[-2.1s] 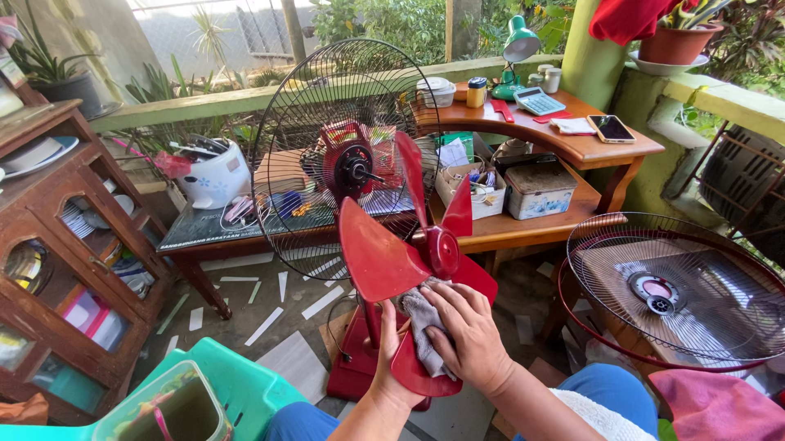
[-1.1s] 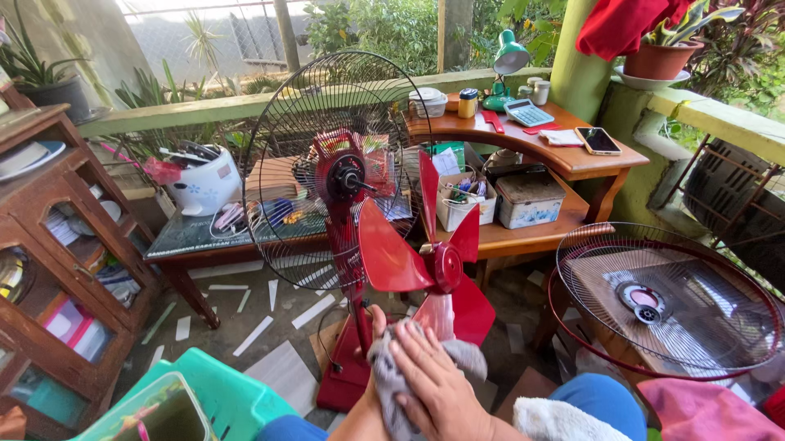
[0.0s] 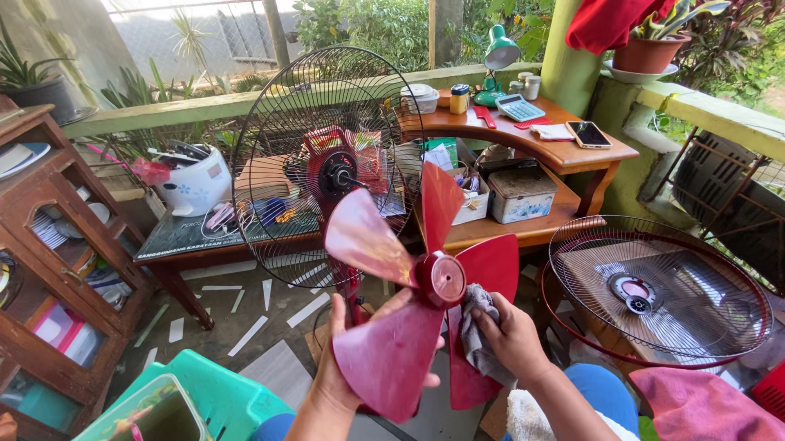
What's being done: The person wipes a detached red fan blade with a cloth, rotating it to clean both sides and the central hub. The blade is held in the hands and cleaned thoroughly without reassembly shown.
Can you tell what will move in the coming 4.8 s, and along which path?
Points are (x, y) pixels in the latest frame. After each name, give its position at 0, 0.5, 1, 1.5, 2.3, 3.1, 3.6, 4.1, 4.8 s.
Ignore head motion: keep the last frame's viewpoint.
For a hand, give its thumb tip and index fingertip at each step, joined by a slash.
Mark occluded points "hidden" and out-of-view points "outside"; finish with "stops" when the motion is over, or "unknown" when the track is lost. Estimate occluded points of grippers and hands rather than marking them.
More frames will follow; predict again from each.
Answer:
red five-blade fan propeller: (438, 282) (433, 277) (419, 289) (417, 286) (409, 292) (410, 293) (418, 290) (406, 289) (435, 303)
gray cleaning cloth: (481, 333) (496, 307) (392, 358) (405, 356) (393, 366) (418, 352) (412, 353) (417, 366) (478, 353)
left hand: (328, 297)/(411, 293) (384, 326)/(433, 312) (373, 331)/(404, 324) (365, 324)/(412, 319) (361, 327)/(401, 326) (372, 342)/(403, 313) (358, 337)/(410, 320) (374, 346)/(396, 308) (339, 310)/(405, 307)
right hand: (476, 313)/(480, 302) (506, 288)/(511, 273) (394, 371)/(382, 340) (405, 351)/(390, 320) (399, 364)/(385, 340) (420, 342)/(419, 322) (408, 343)/(403, 314) (407, 352)/(414, 317) (474, 348)/(466, 334)

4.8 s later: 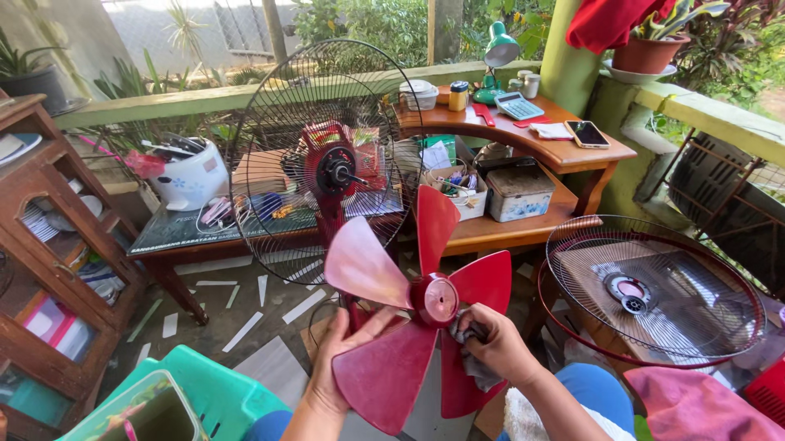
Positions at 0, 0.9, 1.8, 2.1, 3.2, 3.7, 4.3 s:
red five-blade fan propeller: (433, 300) (433, 295) (415, 278) (411, 273) (430, 286) (444, 280) (455, 295)
gray cleaning cloth: (475, 350) (382, 386) (406, 356) (435, 330) (495, 316) (384, 352) (372, 366)
left hand: (337, 307)/(403, 304) (363, 324)/(416, 335) (367, 325)/(406, 317) (385, 353)/(413, 304) (344, 329)/(388, 290) (332, 324)/(400, 299) (333, 320)/(404, 303)
right hand: (470, 346)/(463, 332) (393, 386)/(373, 358) (410, 354)/(408, 332) (435, 319)/(451, 303) (489, 295)/(503, 273) (383, 377)/(387, 333) (376, 393)/(370, 338)

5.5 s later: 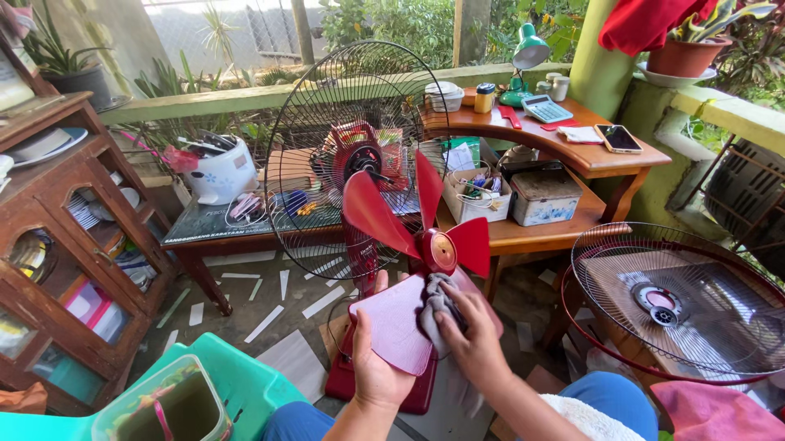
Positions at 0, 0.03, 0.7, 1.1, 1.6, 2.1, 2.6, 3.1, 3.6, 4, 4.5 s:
red five-blade fan propeller: (435, 254) (435, 253) (466, 233) (445, 302) (468, 351) (480, 337) (472, 347) (470, 349) (494, 353) (490, 360) (481, 348)
gray cleaning cloth: (439, 312) (442, 319) (511, 315) (528, 317) (537, 335) (574, 294) (613, 340) (584, 358) (593, 311) (594, 318) (491, 273)
left hand: (353, 308)/(385, 272) (355, 308)/(383, 272) (420, 359)/(420, 334) (444, 334)/(420, 269) (462, 372)/(430, 323) (473, 355)/(443, 326) (468, 361)/(439, 335) (460, 356)/(451, 310) (396, 304)/(443, 300) (400, 294)/(435, 294) (403, 293)/(442, 277)
right hand: (437, 318)/(443, 287) (438, 318)/(444, 291) (492, 305)/(493, 283) (531, 328)/(509, 300) (548, 346)/(524, 329) (593, 319)/(562, 287) (592, 320)/(583, 300) (583, 329)/(575, 312) (590, 286)/(582, 278) (581, 288)/(572, 278) (518, 262)/(523, 231)

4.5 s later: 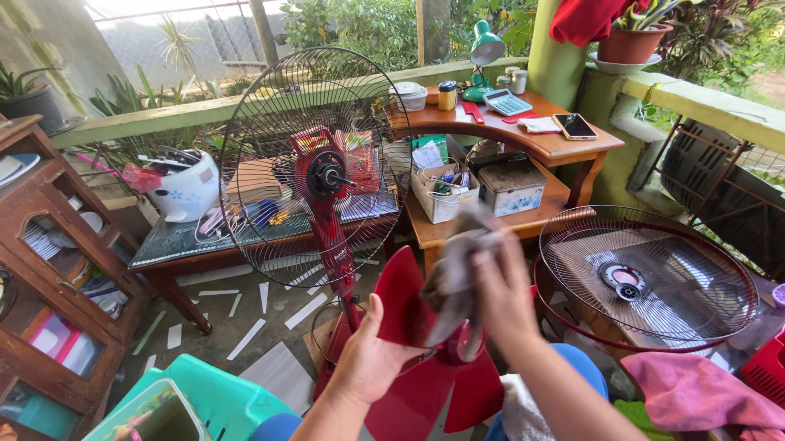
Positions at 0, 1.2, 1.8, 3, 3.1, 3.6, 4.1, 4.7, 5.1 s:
red five-blade fan propeller: (451, 343) (436, 309) (430, 305) (433, 338) (430, 342) (413, 350) (417, 354) (447, 371) (471, 367)
gray cleaning cloth: (456, 269) (383, 355) (488, 340) (487, 324) (492, 322) (535, 316) (531, 292) (531, 296) (511, 275)
left hand: (371, 297)/(410, 278) (331, 291)/(366, 283) (298, 291)/(344, 266) (431, 303)/(433, 292) (423, 302)/(419, 306) (372, 291)/(378, 308) (372, 298)/(380, 312) (300, 297)/(381, 292) (370, 333)/(421, 313)
right hand: (480, 256)/(483, 226) (416, 381)/(379, 354) (488, 318)/(481, 299) (500, 339)/(481, 314) (504, 332)/(483, 307) (526, 291)/(524, 272) (531, 278)/(535, 246) (529, 274)/(532, 250) (512, 251)/(513, 234)

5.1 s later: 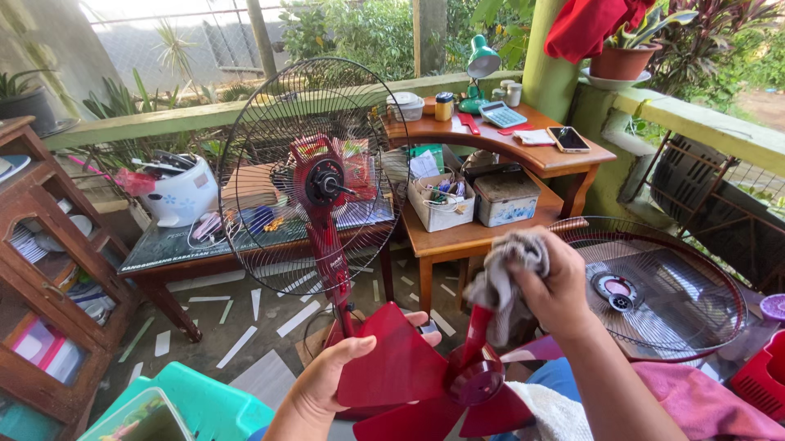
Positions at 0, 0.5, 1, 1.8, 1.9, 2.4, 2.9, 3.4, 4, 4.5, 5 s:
red five-blade fan propeller: (469, 374) (451, 353) (450, 308) (431, 306) (432, 306) (433, 312) (424, 318) (370, 295) (423, 281) (399, 301) (408, 293)
gray cleaning cloth: (508, 282) (465, 282) (347, 362) (365, 354) (354, 371) (361, 366) (353, 383) (454, 337) (475, 299) (511, 317) (595, 296)
left hand: (368, 338)/(419, 319) (354, 315)/(389, 296) (311, 308)/(366, 286) (330, 315)/(377, 293) (316, 316)/(367, 290) (323, 314)/(368, 291) (329, 318)/(351, 288) (265, 312)/(279, 271) (282, 303)/(254, 277) (401, 298)/(405, 287) (403, 310)/(387, 296)
right hand: (509, 258)/(511, 241) (483, 251)/(492, 229) (370, 340)/(348, 296) (364, 368)/(365, 310) (362, 382)/(344, 337) (358, 364)/(343, 320) (354, 430)/(336, 350) (464, 332)/(468, 285) (474, 322)/(468, 290) (455, 348)/(451, 317) (610, 286)/(609, 271)

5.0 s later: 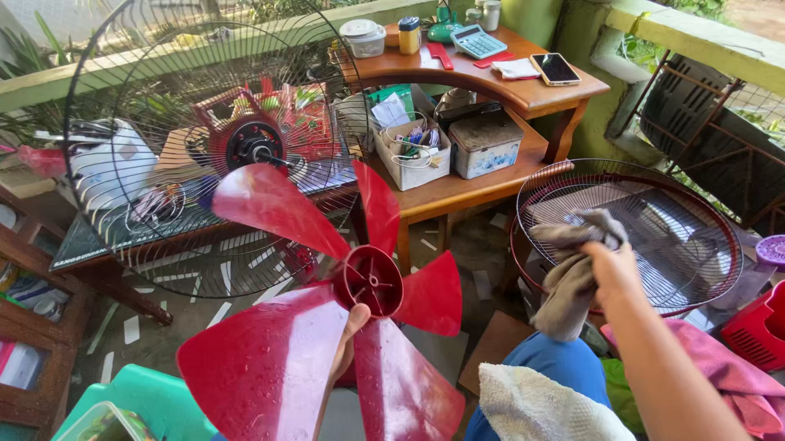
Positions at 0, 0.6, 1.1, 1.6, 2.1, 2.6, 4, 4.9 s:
red five-blade fan propeller: (367, 283) (384, 311) (369, 343) (367, 343) (364, 340) (399, 381) (388, 278) (379, 275)
gray cleaning cloth: (577, 267) (566, 249) stops
white terry towel: (546, 408) (546, 408) (546, 408) (520, 334) (494, 361) (362, 406) (310, 332) (318, 337)
left hand: (362, 306)/(344, 288) (372, 340)/(354, 317) (370, 361)/(353, 337) (363, 363)/(344, 338) (373, 356)/(349, 310) (388, 361)/(403, 334) (255, 290)/(309, 251) (256, 313)/(330, 268)
right hand: (589, 245)/(589, 228) (583, 262)/(577, 244) (536, 394)/(529, 353) (557, 327)/(551, 307) (497, 316)/(493, 287) (353, 381)/(343, 339) (320, 322)/(309, 265) (314, 309)/(306, 262)

